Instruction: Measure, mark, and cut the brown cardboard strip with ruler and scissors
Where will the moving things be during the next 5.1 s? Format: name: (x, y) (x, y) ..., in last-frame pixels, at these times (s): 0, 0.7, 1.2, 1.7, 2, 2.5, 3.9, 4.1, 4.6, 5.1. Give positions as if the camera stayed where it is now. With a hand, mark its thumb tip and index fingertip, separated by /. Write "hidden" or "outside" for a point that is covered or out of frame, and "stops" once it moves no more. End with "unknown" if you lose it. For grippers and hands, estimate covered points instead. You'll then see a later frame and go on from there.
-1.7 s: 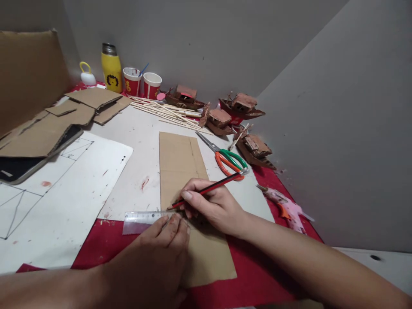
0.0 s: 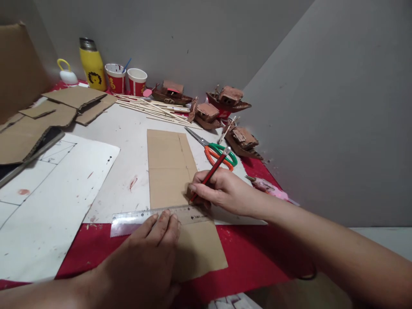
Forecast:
brown cardboard strip: (177, 189) (177, 189) (177, 189) (177, 189) (177, 189) (177, 192) (137, 140) (129, 137) (137, 151) (164, 177)
clear plastic ruler: (160, 217) (162, 218) (179, 236) (156, 190) (112, 183) (100, 224) stops
red and black pencil: (210, 174) (227, 177) (235, 226) (224, 242) (225, 245) (225, 245) (231, 191) (226, 190) (238, 189) (263, 197)
left hand: (184, 280)/(181, 230) (179, 279)/(180, 227) (156, 236)/(160, 207) (126, 205)/(127, 190) (103, 184)/(101, 165) (184, 193)/(160, 196) (136, 169)/(139, 140) (130, 165)/(132, 140) (135, 177)/(140, 148) (166, 225)/(172, 197)
right hand: (189, 188)/(197, 202) (201, 186)/(207, 200) (214, 218)/(208, 197) (207, 243)/(211, 209) (208, 244)/(212, 211) (212, 245)/(212, 211) (195, 179)/(183, 177) (196, 176)/(187, 168) (213, 162)/(202, 168) (220, 178)/(199, 180)

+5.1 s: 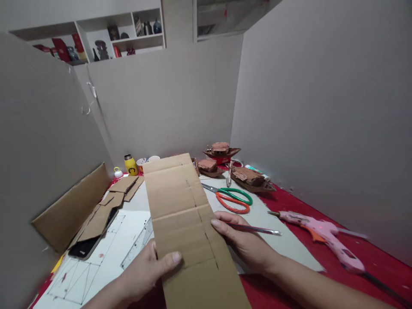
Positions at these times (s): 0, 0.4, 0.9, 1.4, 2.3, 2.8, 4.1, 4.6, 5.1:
brown cardboard strip: (185, 227) (207, 219) (199, 222) (197, 221) (195, 220) (195, 226) (196, 230) (193, 219) (199, 210)
clear plastic ruler: (137, 243) (143, 236) (150, 227) (141, 198) (165, 198) (164, 201) (162, 203) (155, 192) (161, 215)
red and black pencil: (248, 228) (240, 213) (268, 239) (294, 243) (260, 223) (249, 221) (249, 226) (265, 225) (278, 222)
left hand: (180, 252)/(188, 240) (149, 220)/(144, 222) (149, 234)/(144, 232) (143, 200)/(141, 207) (160, 190)/(158, 196) (159, 192)/(157, 198) (158, 193)/(156, 199) (154, 191)/(150, 195) (158, 191)/(156, 189)
right hand: (210, 219)/(204, 224) (218, 202)/(216, 206) (215, 207)/(209, 213) (218, 206)/(210, 210) (217, 210)/(211, 215) (216, 210)/(210, 217) (215, 213)/(210, 219) (218, 207)/(213, 214) (223, 200)/(215, 203)

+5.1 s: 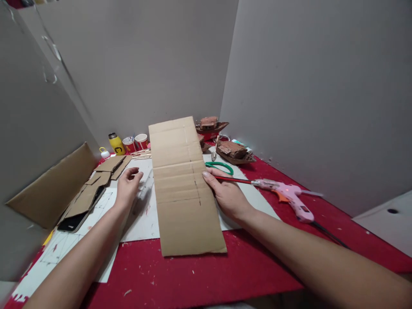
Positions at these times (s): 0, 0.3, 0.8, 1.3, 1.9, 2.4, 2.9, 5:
brown cardboard strip: (182, 183) (178, 188) (89, 157) (47, 157) (57, 162) (53, 163) (47, 112) (124, 150)
clear plastic ruler: (145, 191) (140, 196) (127, 209) stops
red and black pencil: (233, 179) (238, 183) (176, 203) (126, 206) stops
scissors with orange and green handles: (216, 168) (216, 168) (216, 168) (216, 168) (206, 169) (209, 166) (193, 195) (199, 194)
left hand: (142, 168)/(141, 167) (170, 189)/(172, 185) (99, 162)/(102, 162) (68, 166)/(81, 173) (80, 169)/(91, 168) (79, 169)/(88, 177) (102, 125)/(106, 138) (168, 154)/(171, 156)
right hand: (201, 171)/(195, 175) (199, 173)/(194, 179) (177, 194)/(171, 189) (141, 191)/(140, 184) (209, 176)/(209, 171) (212, 175)/(213, 172) (188, 218)/(197, 208) (193, 200)/(193, 208)

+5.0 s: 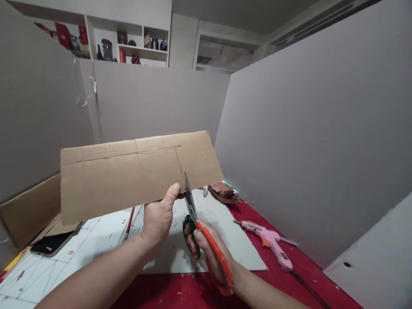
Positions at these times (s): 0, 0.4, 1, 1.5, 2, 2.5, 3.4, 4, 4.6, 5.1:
brown cardboard strip: (140, 173) (140, 174) (140, 178) (140, 180) (142, 185) (161, 182) (140, 221) (130, 229) (107, 204) (112, 232)
scissors with orange and green handles: (196, 225) (197, 224) (196, 220) (196, 220) (196, 217) (204, 217) (186, 238) (177, 245) (172, 248) (168, 250)
left hand: (177, 183)/(177, 185) (177, 184)/(178, 186) (179, 186)/(180, 192) (180, 189)/(179, 190) (182, 192)/(181, 192) (180, 207)/(178, 217) (148, 185)/(147, 186) (141, 188)/(141, 188) (118, 171)/(119, 170) (129, 199)/(135, 189)
right hand: (192, 229)/(190, 239) (191, 229)/(190, 240) (193, 225)/(187, 237) (192, 226)/(192, 241) (194, 224)/(191, 241) (194, 220)/(198, 236) (186, 249)/(196, 264) (183, 253)/(197, 264) unknown

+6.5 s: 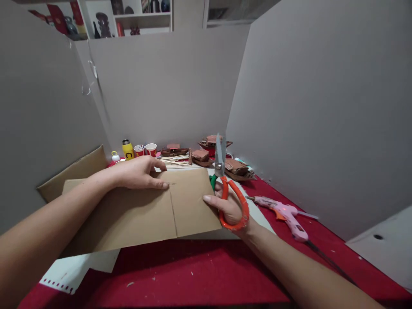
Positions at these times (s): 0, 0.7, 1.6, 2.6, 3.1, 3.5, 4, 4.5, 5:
brown cardboard strip: (142, 213) (158, 167) (103, 161) (101, 172) (114, 166) (110, 164) (104, 161) (146, 171) (141, 172)
scissors with orange and green handles: (223, 181) (244, 180) (212, 194) (175, 211) (177, 210) (180, 208) (184, 209) (216, 180) (216, 182)
left hand: (171, 184)/(167, 175) (173, 184)/(173, 188) (142, 175)/(136, 173) (136, 178)/(130, 176) (138, 177)/(135, 181) unknown
right hand: (203, 196)/(199, 183) (213, 185)/(226, 192) (211, 197)/(198, 207) (177, 208)/(169, 232) (180, 206)/(173, 234) (182, 203)/(174, 234) (183, 215)/(180, 223) (192, 189)/(192, 186) (189, 191)/(189, 191)

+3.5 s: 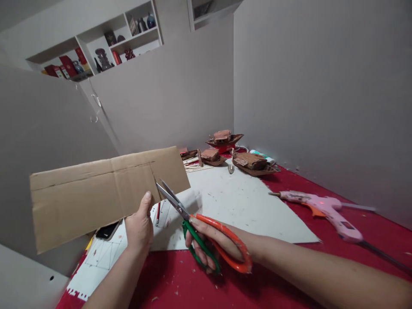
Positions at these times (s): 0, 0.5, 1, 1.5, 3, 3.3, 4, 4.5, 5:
brown cardboard strip: (119, 184) (115, 183) (153, 186) (149, 187) (144, 163) (149, 164) (155, 170) (156, 170) (165, 170)
scissors with orange and green handles: (191, 219) (196, 220) (224, 185) (225, 186) (204, 196) (199, 202) (200, 197) (201, 197) (203, 197)
right hand: (190, 213)/(188, 246) (194, 226)/(195, 234) (200, 198)/(201, 194) (198, 200)/(199, 199) (200, 196)/(199, 209) (198, 202)/(197, 219) (200, 194)/(194, 213) (200, 194)/(194, 214) (200, 195)/(199, 216)

